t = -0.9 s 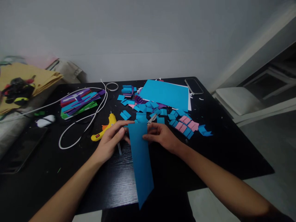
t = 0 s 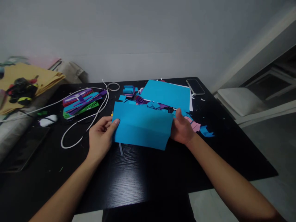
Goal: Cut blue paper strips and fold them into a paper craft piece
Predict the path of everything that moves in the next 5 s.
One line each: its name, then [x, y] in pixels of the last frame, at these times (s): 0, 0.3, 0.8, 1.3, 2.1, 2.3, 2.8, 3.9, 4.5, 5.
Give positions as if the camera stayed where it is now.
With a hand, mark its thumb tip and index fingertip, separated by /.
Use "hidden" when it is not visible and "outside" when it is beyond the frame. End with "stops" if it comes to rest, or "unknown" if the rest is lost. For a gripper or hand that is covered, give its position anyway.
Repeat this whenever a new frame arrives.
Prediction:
blue paper sheet: [142, 126] [142, 124] [142, 130] [152, 163] [142, 167] [137, 171] [144, 169] [146, 169] [141, 169] [148, 167]
left hand: [120, 120]/[118, 119] [126, 123]/[122, 122] [121, 124]/[120, 124] [135, 137]/[140, 138] [126, 146]/[124, 151] [121, 154]/[119, 161] [133, 174]/[139, 164] [132, 180]/[130, 162] stops
right hand: [175, 108]/[154, 118] [153, 126]/[153, 121] [166, 124]/[158, 118] [140, 143]/[142, 145] [158, 158]/[160, 160] [170, 161]/[173, 163] [157, 172]/[147, 162] [166, 167]/[157, 158] [144, 153]/[145, 159] [170, 149]/[174, 157]

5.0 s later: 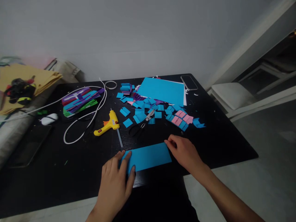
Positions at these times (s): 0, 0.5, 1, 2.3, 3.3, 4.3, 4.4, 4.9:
blue paper sheet: [146, 157] [150, 161] [137, 160] [148, 158] [147, 142] [144, 165] [145, 167] [145, 167]
left hand: [131, 167]/[130, 153] [144, 148]/[142, 153] [123, 150]/[121, 158] [142, 164]/[139, 155] [136, 123]/[137, 126] [141, 132]/[141, 135] [141, 134]/[141, 136] [142, 135]/[141, 139]
right hand: [166, 141]/[170, 147] [151, 150]/[150, 150] [150, 151]/[150, 151] [162, 141]/[160, 135] [143, 125]/[146, 118] [141, 135]/[142, 134] [141, 135]/[142, 135] [142, 135]/[142, 137]

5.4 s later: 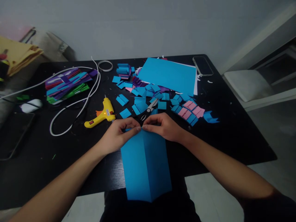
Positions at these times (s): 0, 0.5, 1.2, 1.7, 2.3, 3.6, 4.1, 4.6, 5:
blue paper sheet: [144, 163] [145, 161] [144, 158] [142, 150] [141, 143] [138, 139] [132, 140] [128, 135] [130, 125]
left hand: [142, 127]/[140, 131] [141, 126]/[140, 129] [140, 123]/[138, 126] [136, 118]/[135, 114] [127, 111]/[127, 121] [130, 112]/[126, 122] [123, 110]/[125, 115] unknown
right hand: [141, 128]/[143, 130] [142, 126]/[142, 128] [142, 123]/[142, 123] [145, 118]/[148, 116] [153, 106]/[164, 121] [154, 105]/[165, 120] [150, 111]/[158, 124] [153, 109]/[161, 122] [152, 109]/[161, 122]

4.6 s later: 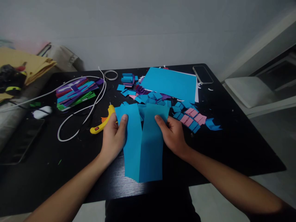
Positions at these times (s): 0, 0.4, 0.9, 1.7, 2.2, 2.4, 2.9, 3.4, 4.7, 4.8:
blue paper sheet: [132, 142] [134, 132] [129, 128] [132, 127] [128, 120] [128, 119] [127, 116] [127, 115] [129, 116] [131, 120]
blue paper strip: hidden hidden [152, 134] [157, 121] [157, 122] [155, 122] [150, 129] [153, 122] [173, 104] [173, 106]
right hand: [156, 117]/[164, 129] [155, 116]/[164, 129] [152, 118]/[164, 132] [147, 126]/[145, 124] [148, 125]/[151, 131] [148, 126]/[150, 130] [142, 136]/[146, 134] [143, 135]/[150, 138] [174, 102]/[191, 84] [171, 103]/[180, 90]

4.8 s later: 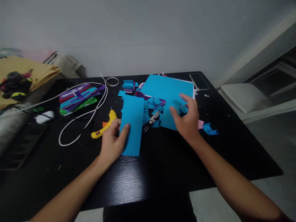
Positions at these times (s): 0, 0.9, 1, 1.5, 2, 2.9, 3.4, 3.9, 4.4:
blue paper sheet: [132, 125] [143, 145] [137, 153] [130, 154] [130, 155] [128, 157] [128, 157] [128, 158] [130, 166]
left hand: [129, 125]/[126, 130] [142, 133]/[145, 135] [144, 135]/[146, 135] [143, 134]/[143, 134] [144, 137]/[143, 137] [144, 138]/[142, 137] [145, 138]/[142, 137] [147, 140]/[144, 137] [145, 135]/[141, 140]
right hand: [169, 108]/[177, 96] [145, 133]/[150, 128] [145, 134]/[150, 128] [151, 128]/[155, 128] [152, 138]/[150, 138] [154, 128]/[159, 132] [156, 123]/[154, 125] [149, 129]/[150, 132] [143, 138]/[146, 141]

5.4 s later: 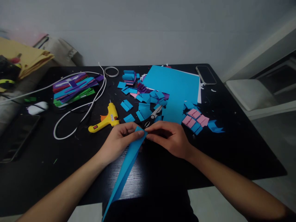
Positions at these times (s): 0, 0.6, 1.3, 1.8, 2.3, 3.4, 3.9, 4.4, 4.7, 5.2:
blue paper sheet: [126, 168] [127, 167] [127, 168] [128, 168] [129, 167] [135, 164] [134, 164] [136, 108] [147, 145] [159, 164]
left hand: [145, 131]/[142, 137] [146, 135]/[144, 140] [146, 136]/[144, 140] [146, 136]/[144, 139] [146, 134]/[143, 137] [145, 129]/[142, 138] [146, 134]/[141, 142] [115, 112]/[113, 116] [133, 126]/[128, 130] [147, 137]/[142, 144]
right hand: [146, 137]/[145, 132] [146, 139]/[145, 133] [146, 140]/[145, 136] [146, 140]/[145, 136] [146, 138]/[147, 135] [148, 134]/[152, 135] [148, 128]/[152, 131] [167, 108]/[168, 113] [151, 137]/[150, 136] [146, 136]/[149, 130]

